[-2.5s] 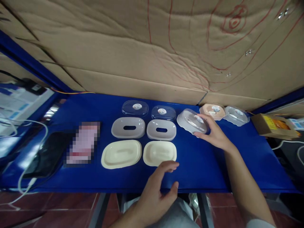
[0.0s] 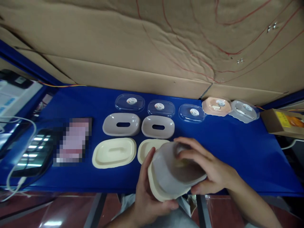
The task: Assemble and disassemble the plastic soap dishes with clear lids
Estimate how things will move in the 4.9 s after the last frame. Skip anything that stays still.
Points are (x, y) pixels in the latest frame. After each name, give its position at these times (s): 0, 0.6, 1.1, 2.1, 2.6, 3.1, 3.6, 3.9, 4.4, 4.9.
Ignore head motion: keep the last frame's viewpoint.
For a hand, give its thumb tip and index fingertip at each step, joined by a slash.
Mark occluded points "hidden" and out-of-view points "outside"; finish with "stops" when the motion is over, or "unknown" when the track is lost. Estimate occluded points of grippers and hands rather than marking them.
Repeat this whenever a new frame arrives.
clear soap dish lid: (218, 105) (218, 105) (218, 105) (222, 111) (181, 151) (215, 115) stops
gray slotted soap tray: (178, 168) (191, 131) stops
peach slotted soap tray: (217, 108) (217, 108) (217, 108) (219, 113) (177, 154) (183, 168) (184, 170) (180, 169) (221, 153) (220, 137)
cream soap dish base: (161, 184) (192, 188) (194, 167) (191, 158) stops
cream soap dish base: hidden hidden hidden hidden hidden (184, 168) (183, 172) (182, 171) (188, 183) (186, 186)
left hand: (173, 205)/(151, 150) (196, 226)/(190, 170) (183, 181)/(194, 157) (187, 178)/(196, 169) (181, 173)/(159, 136) (181, 190)/(164, 146) (184, 195)/(169, 147) (187, 197)/(168, 147) (185, 214)/(170, 151) (186, 209)/(173, 158)
right hand: (188, 196)/(177, 160) (189, 143)/(188, 126) (195, 133)/(195, 115) (215, 121)/(228, 105) (187, 182)/(183, 134) (212, 124)/(218, 108) (215, 124)/(224, 103) (183, 204)/(179, 151) (218, 171)/(224, 141) (220, 149)/(222, 128)

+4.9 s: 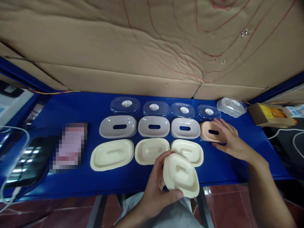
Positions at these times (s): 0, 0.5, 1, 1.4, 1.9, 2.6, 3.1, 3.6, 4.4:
clear soap dish lid: (232, 105) (232, 105) (232, 105) (232, 105) (234, 106) (240, 112) (183, 184) (240, 118) (229, 115)
gray slotted soap tray: (231, 108) (231, 108) (231, 108) (231, 108) (232, 109) (237, 115) (178, 188) (159, 181) (161, 176)
cream soap dish base: (181, 175) (201, 171) (220, 156) stops
cream soap dish base: hidden hidden hidden hidden hidden hidden (179, 180) (165, 177) (166, 175)
left hand: (184, 198)/(170, 154) (195, 202)/(179, 159) (137, 171)/(141, 162) (137, 169)/(141, 162) (135, 169)/(140, 163) (139, 178)/(142, 168) outside/(168, 158) (159, 220)/(153, 157) (162, 213)/(154, 155)
right hand: (214, 144)/(214, 124) (203, 190)/(201, 153) (220, 168)/(219, 146) (223, 168)/(221, 149) (230, 114)/(240, 98) (234, 118)/(245, 106) (196, 220)/(183, 161) (238, 125)/(244, 111) (171, 210)/(162, 160)

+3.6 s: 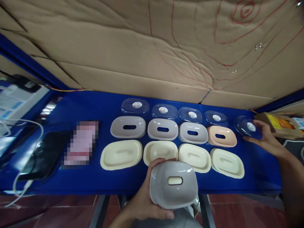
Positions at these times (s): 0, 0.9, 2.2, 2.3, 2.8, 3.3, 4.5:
clear soap dish lid: (247, 126) (238, 123) (238, 123) (238, 123) (238, 123) (238, 123) (237, 117)
gray slotted soap tray: (174, 184) (175, 180) (247, 143) (250, 142) (251, 141) (251, 141) (247, 133)
cream soap dish base: (175, 181) (179, 174) (181, 180) (181, 180) (210, 184) hidden (254, 153)
left hand: (170, 224)/(162, 160) (173, 217)/(163, 157) (172, 219)/(166, 159) (172, 221)/(166, 160) outside/(193, 166) (144, 170)/(148, 155) (152, 166)/(142, 150)
right hand: (244, 133)/(251, 119) (179, 215)/(172, 163) unknown

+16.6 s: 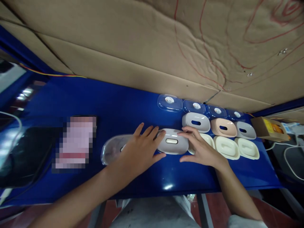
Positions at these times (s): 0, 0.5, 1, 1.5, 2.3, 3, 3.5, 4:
clear soap dish lid: (170, 103) (170, 105) (181, 116) (174, 138) stops
left hand: (163, 153)/(164, 134) (164, 153)/(164, 135) (163, 153)/(165, 131) (161, 151)/(166, 121) (161, 151)/(164, 128) stops
right hand: (180, 160)/(178, 136) (173, 116)/(172, 101) (183, 131)/(187, 115) (181, 151)/(180, 137) (179, 155)/(177, 140) (180, 155)/(179, 140) (180, 155)/(179, 139) (180, 155)/(179, 138)

